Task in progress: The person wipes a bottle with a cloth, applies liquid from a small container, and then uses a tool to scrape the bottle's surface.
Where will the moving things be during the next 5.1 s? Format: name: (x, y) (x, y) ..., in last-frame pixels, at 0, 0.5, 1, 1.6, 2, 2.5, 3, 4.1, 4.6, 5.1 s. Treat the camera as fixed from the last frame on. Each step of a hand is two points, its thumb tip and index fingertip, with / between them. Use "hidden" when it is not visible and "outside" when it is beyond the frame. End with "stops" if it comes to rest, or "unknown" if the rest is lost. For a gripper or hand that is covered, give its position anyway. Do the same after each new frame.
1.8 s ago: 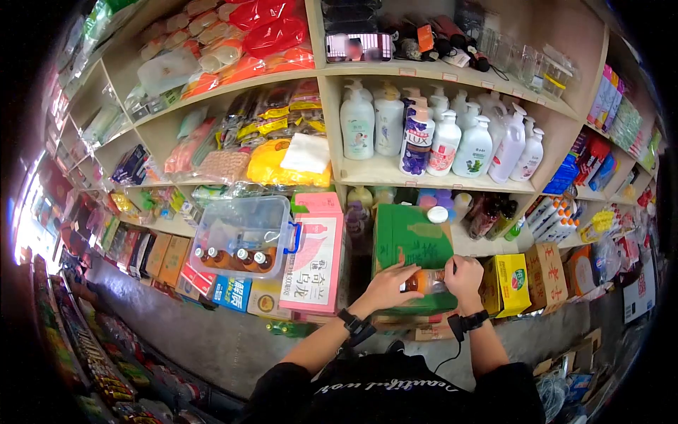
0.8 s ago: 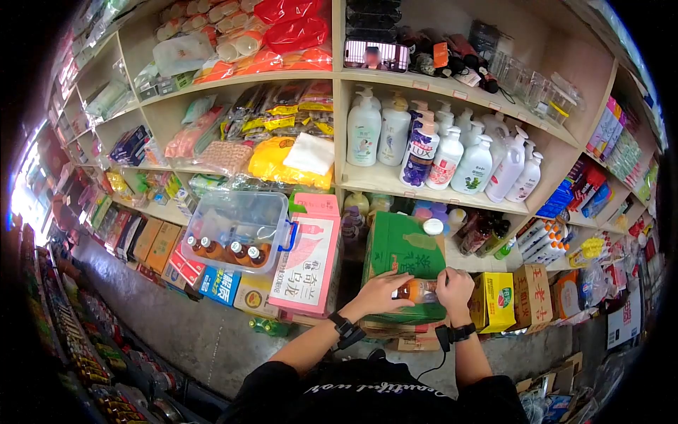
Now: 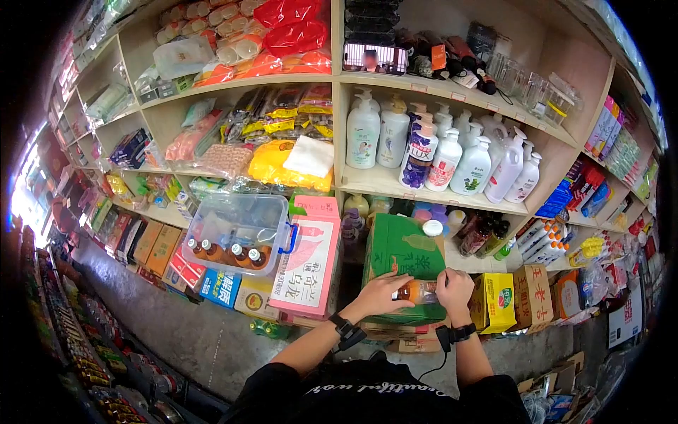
amber tea bottle with white cap: (422, 291) (421, 292) (421, 292) (421, 290) (421, 290) (417, 288) (412, 286) (407, 280) stops
small blue cloth: hidden hidden hidden (440, 289) (439, 289) (434, 291) (423, 290) hidden hidden hidden
right hand: (443, 270)/(445, 274) (442, 270)/(445, 274) (442, 269)/(445, 274) (424, 306)/(437, 273) (424, 302)/(438, 277) (420, 300)/(434, 277) (408, 297)/(424, 275) (421, 262)/(424, 269) (421, 262)/(423, 269) unknown

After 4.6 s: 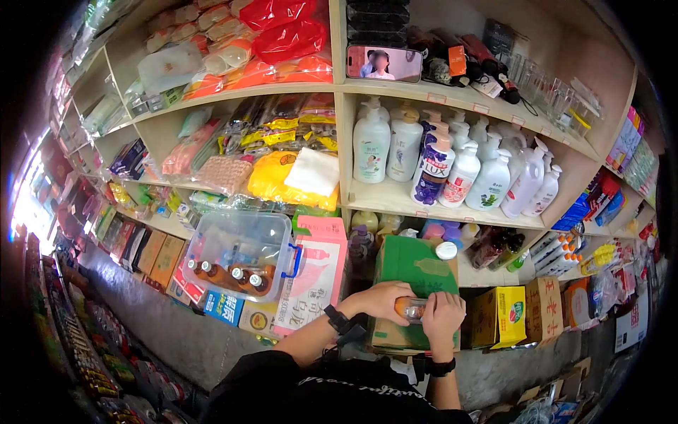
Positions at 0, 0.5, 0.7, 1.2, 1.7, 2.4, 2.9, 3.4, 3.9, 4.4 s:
left hand: (405, 322)/(413, 298) (405, 323)/(412, 298) (405, 323)/(412, 298) (405, 322)/(412, 298) (405, 322)/(413, 298) (405, 323)/(412, 299) (405, 323)/(412, 298) (377, 311)/(384, 279) (217, 394)/(183, 370) (224, 383)/(195, 365)

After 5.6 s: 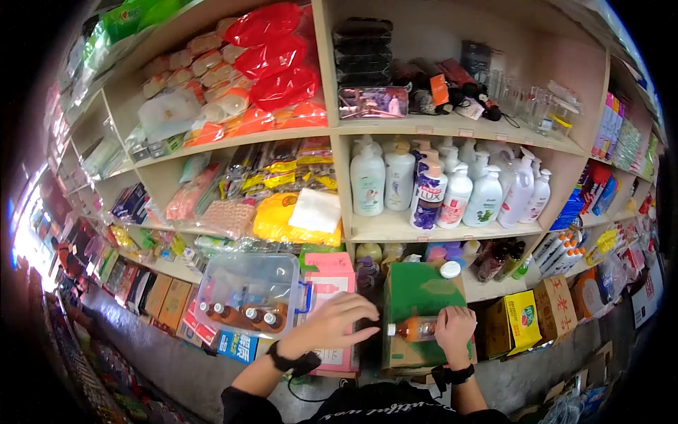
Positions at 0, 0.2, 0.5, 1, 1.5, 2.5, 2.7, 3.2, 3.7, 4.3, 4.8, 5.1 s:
left hand: (373, 329)/(374, 316) (397, 334)/(400, 313) (420, 344)/(427, 311) stops

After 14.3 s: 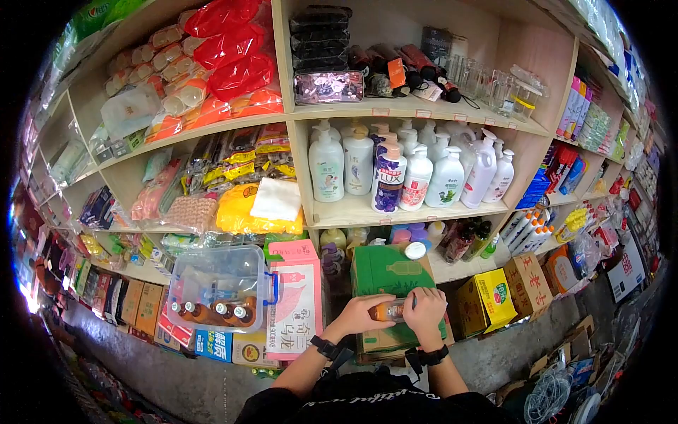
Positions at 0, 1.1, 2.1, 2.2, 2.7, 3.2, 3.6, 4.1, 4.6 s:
right hand: (412, 292)/(414, 293) (412, 292)/(414, 293) (412, 292)/(414, 293) (412, 292)/(414, 294) (412, 291)/(414, 294) (412, 293)/(413, 294) (412, 294)/(413, 295) (439, 282)/(434, 285) (431, 288)/(423, 289)

